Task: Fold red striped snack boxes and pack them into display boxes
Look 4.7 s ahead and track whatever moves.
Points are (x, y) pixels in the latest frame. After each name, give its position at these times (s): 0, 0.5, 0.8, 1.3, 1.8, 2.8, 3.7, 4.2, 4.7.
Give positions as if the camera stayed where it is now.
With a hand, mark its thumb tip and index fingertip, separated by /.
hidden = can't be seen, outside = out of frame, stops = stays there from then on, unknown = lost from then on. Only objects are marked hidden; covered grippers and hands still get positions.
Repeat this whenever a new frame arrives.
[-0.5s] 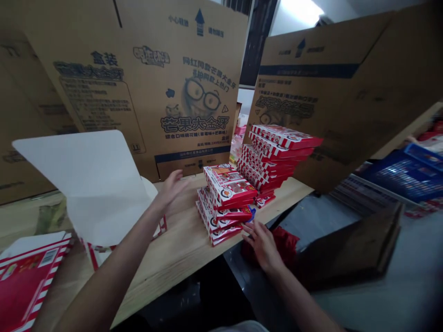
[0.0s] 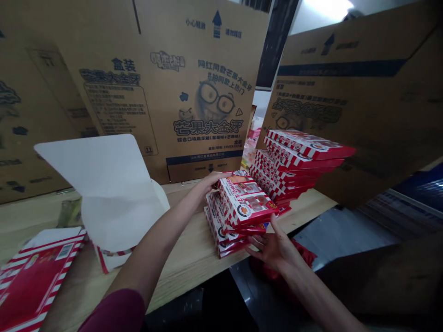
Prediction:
red striped display box with lid: (126, 226) (126, 226) (126, 226) (126, 226) (126, 226) (126, 226) (126, 226) (131, 239) (140, 229)
stack of red striped snack boxes: (246, 203) (238, 239) (175, 290) (152, 275) (152, 283) (155, 280) (147, 283) (102, 192) (143, 218)
right hand: (272, 214)/(257, 226) (270, 241)/(257, 233) (206, 266)/(203, 257) (186, 294)/(176, 263) (190, 298)/(177, 237) (190, 236)/(181, 224) (162, 301)/(143, 263) (143, 212)/(139, 162) (152, 225)/(142, 204)

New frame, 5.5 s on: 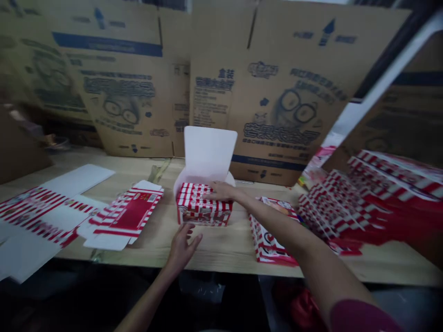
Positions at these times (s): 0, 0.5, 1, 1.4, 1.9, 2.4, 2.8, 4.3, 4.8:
stack of red striped snack boxes: (204, 196) (207, 215) stops
stack of red striped snack boxes: (275, 232) (290, 230) (293, 247) (292, 265) (248, 254) (234, 251) (217, 246) (201, 169) (198, 179)
left hand: (199, 235)/(196, 230) (277, 206)/(267, 197) (262, 223)/(249, 221) (261, 227)/(255, 234) (211, 274)/(204, 223) (207, 258)/(195, 223) (207, 261)/(195, 221) (206, 228)/(210, 201) (208, 227)/(206, 204)
right hand: (199, 198)/(205, 186) (304, 269)/(299, 272) (299, 255)/(292, 264) (299, 265)/(291, 271) (263, 281)/(254, 232) (259, 268)/(247, 221) (234, 261)/(220, 217) (221, 174)/(210, 157) (222, 171)/(205, 160)

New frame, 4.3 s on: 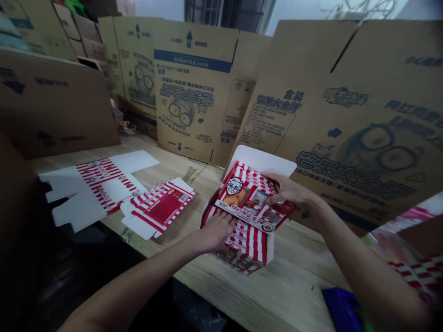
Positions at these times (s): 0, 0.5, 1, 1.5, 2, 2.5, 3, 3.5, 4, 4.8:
stack of red striped snack boxes: (255, 196) (253, 204) (247, 201) (244, 199) (242, 199) (242, 199) (240, 205) (239, 206) (236, 207) (246, 209)
left hand: (229, 254)/(241, 225) (232, 255)/(235, 226) (231, 254)/(235, 226) (237, 254)/(232, 228) (236, 256)/(233, 229) (236, 257)/(234, 229) (236, 260)/(235, 232) (235, 259)/(236, 231) (238, 268)/(233, 233) (250, 202)/(247, 194)
right hand: (265, 202)/(255, 178) (269, 200)/(249, 180) (259, 196)/(246, 177) (255, 197)/(249, 174) (258, 202)/(252, 176) (257, 205)/(249, 178) (242, 197)/(239, 172) (234, 182)/(230, 182) (229, 187)/(227, 183) (241, 203)/(239, 192)

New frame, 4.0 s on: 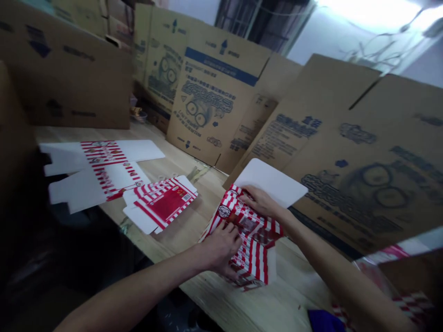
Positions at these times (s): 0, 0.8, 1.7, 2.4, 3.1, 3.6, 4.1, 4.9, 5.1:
red striped display box with lid: (245, 255) (245, 255) (245, 255) (251, 238) (253, 239) (249, 247) (248, 252) (254, 263) (255, 257)
stack of red striped snack boxes: (249, 217) (256, 220) (261, 226) (261, 226) (261, 226) (261, 226) hidden hidden hidden
left hand: (240, 278)/(238, 241) (259, 214)/(255, 205) (228, 191)/(226, 181) unknown
right hand: (242, 195)/(239, 191) (249, 213)/(247, 202) (295, 232)/(293, 221) (275, 241)/(269, 229) (276, 242)/(271, 234) (267, 236)/(267, 225) (270, 242)/(267, 241) (249, 320)/(256, 268) (250, 304)/(258, 269)

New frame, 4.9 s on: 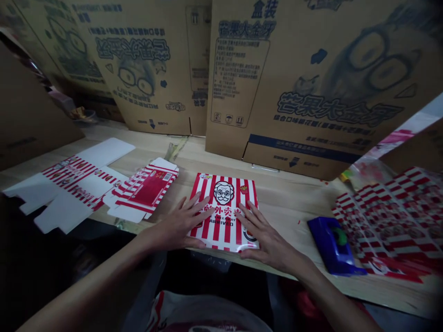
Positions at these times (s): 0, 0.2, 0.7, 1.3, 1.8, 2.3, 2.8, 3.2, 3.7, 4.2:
red striped display box with lid: (223, 212) (224, 208) (226, 208) (224, 210) (229, 194) stops
blue tape dispenser: (334, 245) (334, 245) (334, 245) (334, 245) (334, 245) (326, 230) (295, 195) stops
left hand: (203, 244)/(215, 209) (203, 239)/(213, 211) (212, 234)/(213, 210) (218, 240)/(230, 228) (212, 217)/(229, 211) (221, 212)/(231, 203) (225, 210)/(236, 202) (227, 210)/(234, 198) (225, 208)/(227, 198) (220, 206)/(225, 198)
right hand: (241, 253)/(237, 213) (241, 241)/(237, 213) (253, 230)/(239, 214) (248, 242)/(237, 225) (260, 226)/(258, 210) (331, 250)/(343, 245) (299, 196)/(299, 199) (303, 197)/(300, 203) (310, 215)/(302, 219) (225, 210)/(226, 209)

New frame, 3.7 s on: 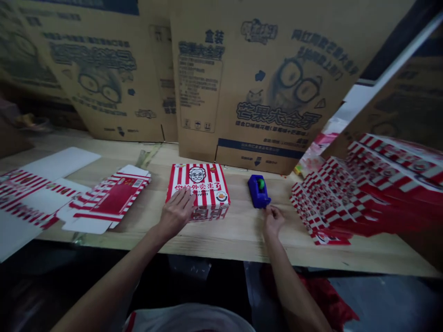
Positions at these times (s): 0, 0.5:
right hand: (268, 202)/(264, 207) (193, 206)/(196, 205)

